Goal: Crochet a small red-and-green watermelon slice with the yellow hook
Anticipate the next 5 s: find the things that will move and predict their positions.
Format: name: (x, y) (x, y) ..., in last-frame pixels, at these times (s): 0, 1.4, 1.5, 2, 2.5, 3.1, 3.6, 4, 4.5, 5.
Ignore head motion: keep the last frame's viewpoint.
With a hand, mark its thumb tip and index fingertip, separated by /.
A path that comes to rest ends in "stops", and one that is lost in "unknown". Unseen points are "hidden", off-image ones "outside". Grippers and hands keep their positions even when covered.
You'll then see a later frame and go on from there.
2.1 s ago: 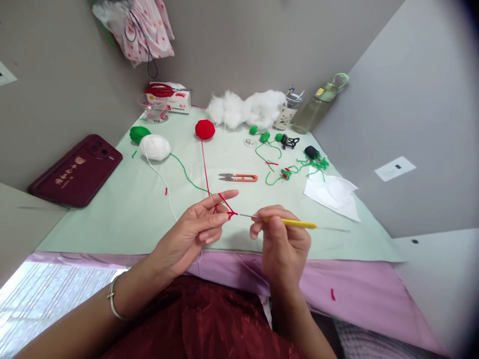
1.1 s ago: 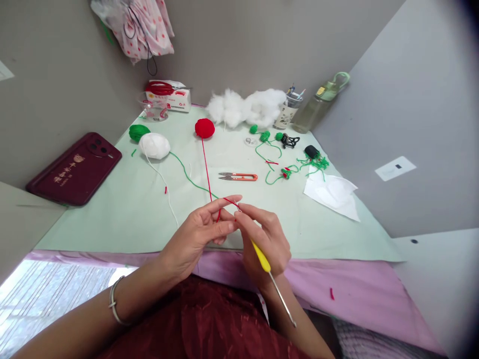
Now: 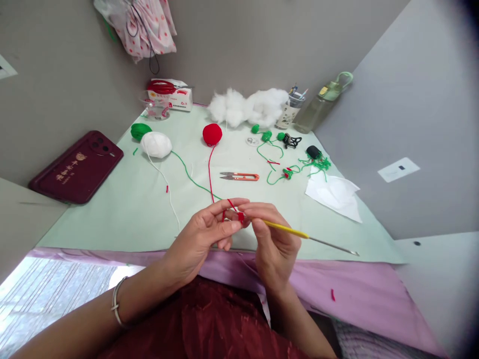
yellow crochet hook: (287, 229) (297, 221) (291, 213) (289, 213) (294, 217) (291, 218) (285, 231) (295, 227) (257, 264) (266, 257)
small red crochet piece: (242, 217) (231, 208) (234, 213) (238, 218) (236, 213) stops
left hand: (247, 219)/(249, 200) (237, 210)/(241, 197) (238, 212)/(237, 188) (238, 213)/(242, 198) (239, 212)/(240, 194) (236, 214)/(243, 197) (238, 212)/(240, 200) (238, 211)/(240, 197) (242, 217)/(239, 192) (240, 215)/(238, 191)
right hand: (256, 217)/(243, 217) (268, 212)/(257, 212) (269, 210)/(256, 211) (269, 211)/(253, 211) (267, 213)/(253, 213) (265, 212)/(255, 214) (251, 219)/(241, 219) (265, 218)/(254, 218) (242, 226)/(231, 220) (242, 222)/(234, 215)

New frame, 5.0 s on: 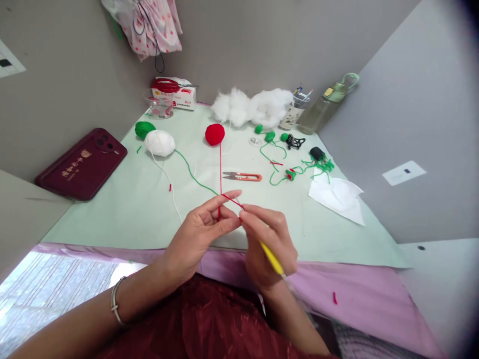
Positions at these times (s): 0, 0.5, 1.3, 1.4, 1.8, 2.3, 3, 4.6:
yellow crochet hook: (271, 258) (272, 272) (261, 261) (294, 239) (292, 220) (290, 221) (264, 256) (329, 257)
small red crochet piece: (237, 215) (237, 214) (227, 211) (240, 212) (241, 216) (240, 218) hidden (262, 242)
left hand: (245, 215)/(242, 191) (240, 214)/(236, 188) (244, 212)/(245, 196) (243, 212)/(245, 199) (242, 214)/(243, 196) (242, 214)/(242, 198) (246, 217)/(244, 190) (257, 236)/(265, 206)
right hand: (247, 223)/(240, 216) (244, 235)/(231, 226) (243, 228)/(234, 218) (259, 223)/(251, 214) (267, 213)/(258, 213) (263, 216)/(253, 215) (245, 224)/(236, 215) (280, 239)/(267, 237)

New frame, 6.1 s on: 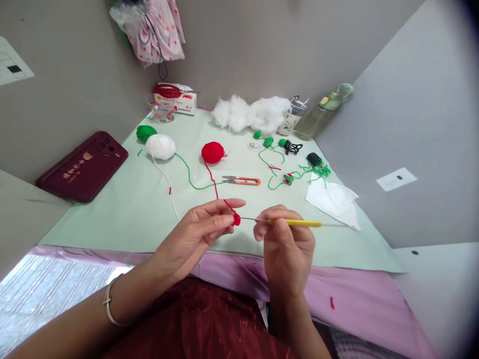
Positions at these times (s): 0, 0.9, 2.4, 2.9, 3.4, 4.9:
yellow crochet hook: (298, 222) (270, 225) (268, 246) (271, 241) (273, 247) (283, 226)
left hand: (239, 217)/(243, 204) (238, 214)/(239, 200) (234, 214)/(241, 202) (243, 215)/(241, 202) (242, 220)/(235, 190) (244, 222)/(242, 197)
right hand: (272, 218)/(263, 218) (244, 218)/(249, 217) (245, 218)/(246, 220) (245, 220)/(246, 217) (245, 222)/(240, 218) (257, 218)/(246, 217)

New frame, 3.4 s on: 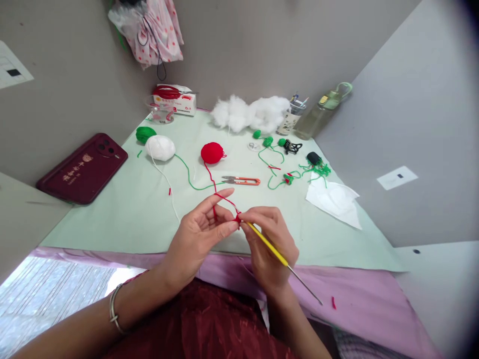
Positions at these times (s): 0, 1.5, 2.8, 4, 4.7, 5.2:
yellow crochet hook: (272, 247) (282, 226) (282, 242) (286, 224) (287, 221) (290, 222)
left hand: (241, 220)/(233, 190) (243, 222)/(241, 198) (243, 219)/(242, 199) stops
right hand: (244, 222)/(239, 219) (255, 219)/(245, 217) (247, 227)/(236, 221) (259, 217)/(252, 213) (264, 218)/(252, 220) (266, 217)/(256, 217)

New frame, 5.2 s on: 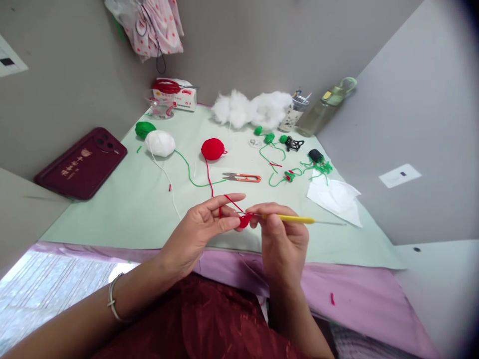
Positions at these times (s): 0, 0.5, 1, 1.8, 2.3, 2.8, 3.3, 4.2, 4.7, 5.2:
yellow crochet hook: (292, 218) (269, 265) (290, 232) (289, 228) (291, 233) (289, 217) (291, 215) (252, 270) (288, 231) (292, 222)
small red crochet piece: (244, 220) (245, 220) (246, 219) (235, 219) (237, 217) (236, 219) (232, 218) (240, 217) (243, 220) (234, 217)
left hand: (245, 216)/(245, 196) (243, 215)/(242, 195) (245, 219)/(246, 201) (238, 213)/(242, 198) (239, 212)/(240, 195) (238, 213)/(240, 194) (235, 210)/(238, 192) (241, 215)/(240, 194) (243, 215)/(242, 196) (238, 211)/(240, 195)
right hand: (268, 214)/(258, 213) (245, 233)/(236, 221) (259, 217)/(247, 216) (259, 216)/(250, 213) (261, 217)/(251, 215) (265, 216)/(254, 216) (269, 212)/(255, 213) (241, 234)/(233, 223) (253, 220)/(242, 215) (265, 217)/(253, 215)

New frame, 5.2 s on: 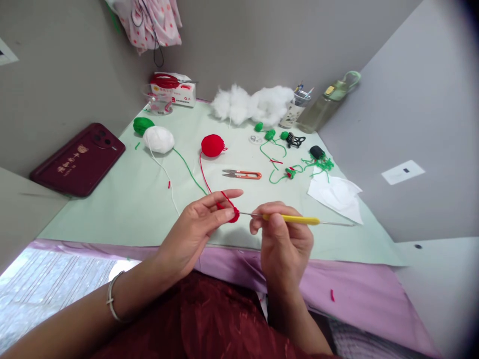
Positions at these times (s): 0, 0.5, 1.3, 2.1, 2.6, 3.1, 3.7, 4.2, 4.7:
yellow crochet hook: (295, 219) (289, 222) (286, 216) (293, 227) (298, 228) (310, 229) (301, 226) (298, 227) (295, 221)
small red crochet piece: (235, 214) (237, 216) (240, 217) (234, 216) (233, 216) (234, 218) (235, 219) (235, 221) (237, 225)
left hand: (240, 208)/(240, 192) (239, 209)/(238, 186) (244, 213)/(242, 187) (241, 211)/(242, 192) (240, 210)/(241, 190) (241, 212)/(242, 192) (241, 214)/(243, 193) (241, 215)/(241, 188) (243, 224)/(232, 180)
right hand: (267, 214)/(255, 213) (258, 214)/(247, 208) (259, 209)/(251, 207) (263, 215)/(252, 211) (268, 216)/(257, 214) (280, 217)/(269, 216) (273, 216)/(261, 216) stops

